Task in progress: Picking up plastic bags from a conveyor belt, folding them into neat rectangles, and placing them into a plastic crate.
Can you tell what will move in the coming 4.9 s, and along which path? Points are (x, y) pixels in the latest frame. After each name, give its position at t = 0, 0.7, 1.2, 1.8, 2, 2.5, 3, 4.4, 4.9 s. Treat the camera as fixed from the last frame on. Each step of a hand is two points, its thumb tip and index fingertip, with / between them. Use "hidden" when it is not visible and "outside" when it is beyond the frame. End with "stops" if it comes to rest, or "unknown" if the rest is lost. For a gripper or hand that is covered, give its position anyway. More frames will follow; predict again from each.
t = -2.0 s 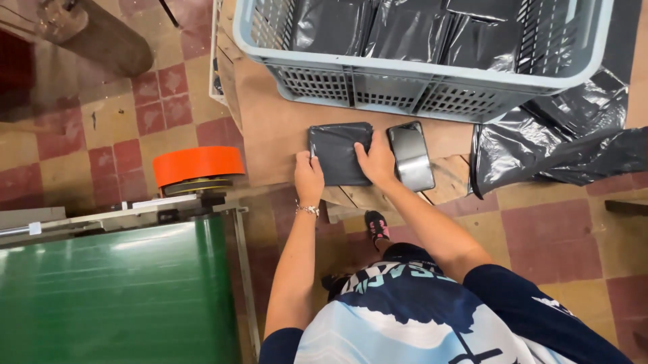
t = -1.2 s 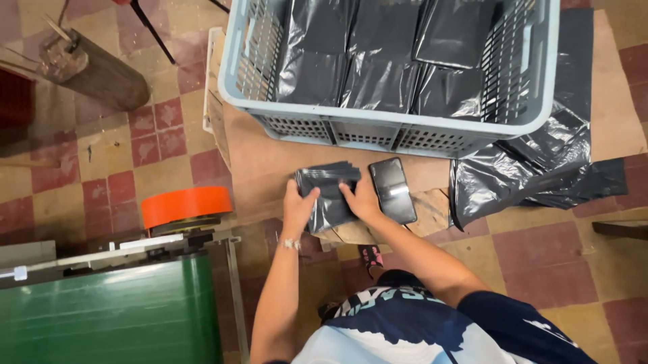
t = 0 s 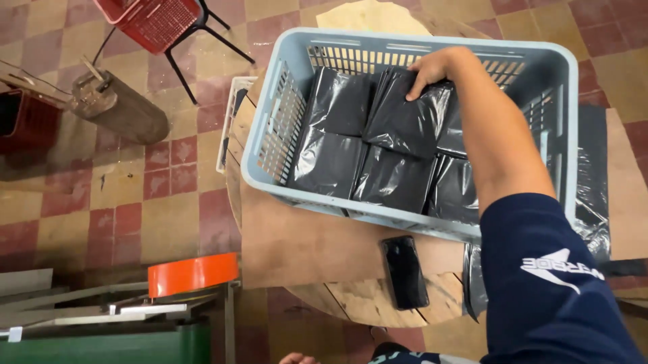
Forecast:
stack of folded black plastic bags: (407, 113) (385, 106) hidden hidden hidden hidden hidden hidden hidden
left hand: (302, 346)/(300, 343) outside outside outside outside outside outside outside outside
right hand: (409, 99)/(409, 69) (388, 128)/(381, 102) (278, 205)/(259, 202) outside outside outside outside outside outside

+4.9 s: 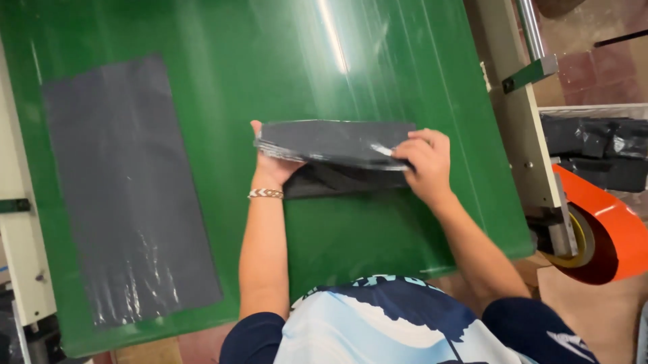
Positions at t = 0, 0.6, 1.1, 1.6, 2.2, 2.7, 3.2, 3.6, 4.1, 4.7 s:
black plastic bag: (339, 152) (345, 166) (340, 167) (363, 195) (379, 175) (388, 168) stops
black plastic bag: (130, 190) (130, 190) (130, 190) (130, 190) (130, 190) (130, 190) (133, 196) (136, 194) (137, 221) (184, 174)
left hand: (253, 123)/(298, 122) (329, 155)/(315, 138) (314, 204)/(304, 173) (350, 201)/(347, 213) (352, 160)/(337, 164) (231, 288)/(216, 268) (180, 293)/(178, 284) (165, 306)/(136, 289) (89, 346)/(85, 342) (63, 168)/(61, 166)
right hand: (399, 154)/(394, 157) (365, 177)/(365, 151) (378, 158)/(405, 123) (351, 237)/(341, 229) (396, 190)/(395, 188) (263, 279)/(258, 270) (205, 280)/(186, 268) (167, 274)/(156, 279) (183, 307)/(181, 303) (186, 141)/(189, 134)

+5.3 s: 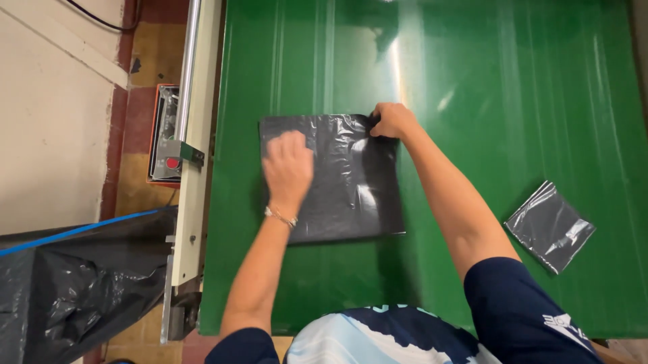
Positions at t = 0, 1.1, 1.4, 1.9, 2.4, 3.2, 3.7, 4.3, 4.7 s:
black plastic bag: (549, 226) (549, 226) (549, 226) (549, 226) (549, 226) (549, 226) (530, 225) (593, 266) outside
black plastic bag: (332, 178) (327, 206) (328, 204) (362, 229) (370, 214) (525, 220) (523, 209) (557, 245) outside
left hand: (305, 148)/(299, 135) (295, 251)/(289, 236) (288, 246)/(284, 249) (349, 206)/(352, 241) (361, 209)/(346, 208) (540, 219)/(519, 217) (543, 207)/(524, 201) outside (612, 292)/(620, 281)
right hand: (371, 133)/(376, 117) (384, 228)/(381, 231) (378, 231)/(376, 229) (369, 277)/(359, 268) (388, 237)/(385, 233) (573, 263)/(615, 251) (564, 250)/(605, 235) (636, 269)/outside outside

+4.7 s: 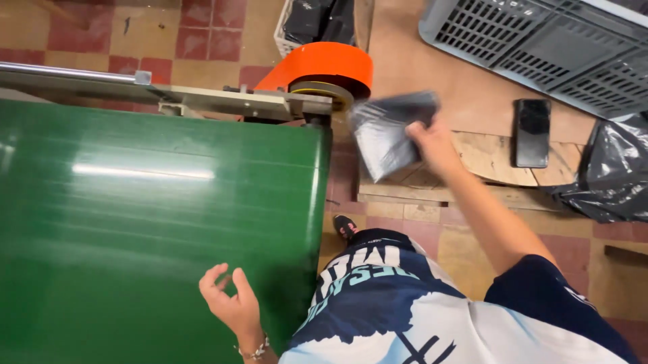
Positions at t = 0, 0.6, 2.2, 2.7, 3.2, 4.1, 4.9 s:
black plastic bag: (391, 131) (444, 94) hidden hidden hidden (445, 90) (445, 90)
black plastic bag: hidden hidden outside outside outside outside (188, 256)
left hand: (233, 272)/(221, 267) (241, 298)/(237, 293) unknown
right hand: (410, 127)/(413, 113) (466, 107)/(476, 104) outside outside (266, 291)/(262, 293) (259, 207)/(261, 176) (265, 227)/(248, 214)

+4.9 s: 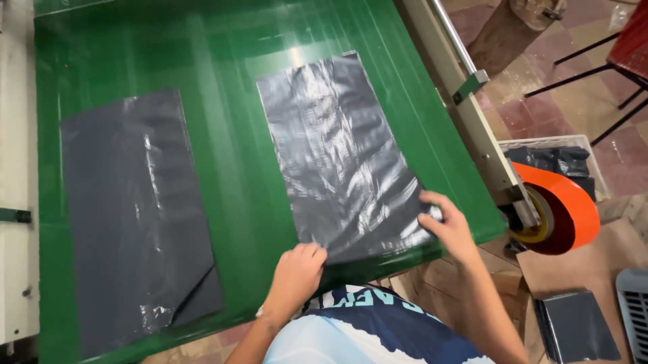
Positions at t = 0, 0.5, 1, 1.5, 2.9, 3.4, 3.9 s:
black plastic bag: (342, 162) (336, 177) (332, 165) (331, 160) (335, 187) (330, 186) (351, 198)
left hand: (323, 264)/(321, 260) (292, 197)/(291, 192) (272, 133)/(264, 136) (333, 150)/(322, 139) (335, 192)/(327, 166) (308, 226)/(300, 205) (337, 188)/(339, 207)
right hand: (421, 217)/(422, 198) (401, 191)/(406, 182) (361, 121)/(368, 115) (353, 117)/(364, 95) (331, 203)/(334, 169) (353, 190)/(361, 162) (351, 235)/(345, 235)

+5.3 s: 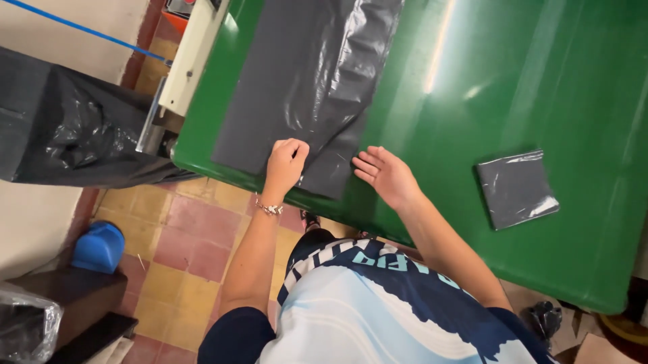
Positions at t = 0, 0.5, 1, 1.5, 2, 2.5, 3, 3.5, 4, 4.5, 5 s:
black plastic bag: (309, 86) (310, 73) (307, 66) (310, 69) (312, 70) (319, 81) (320, 74) (324, 72) (323, 72) (309, 92) (309, 88)
left hand: (307, 147)/(306, 156) (315, 165)/(315, 162) (327, 204)/(319, 165) (311, 183)/(313, 166) (326, 195)/(314, 163) (217, 168)/(231, 156) (249, 83)/(254, 78) outside (303, 27)/(312, 32) (227, 39)/(254, 48) (257, 103)/(254, 97)
right hand: (379, 151)/(368, 149) (355, 135)/(354, 144) (352, 144)/(372, 144) (352, 152)/(346, 147) (338, 156)/(358, 143) (346, 173)/(341, 167) (371, 152)/(375, 147) (384, 49)/(393, 50) (372, 27)/(381, 16) (348, 116)/(342, 110) (347, 120)/(344, 116)

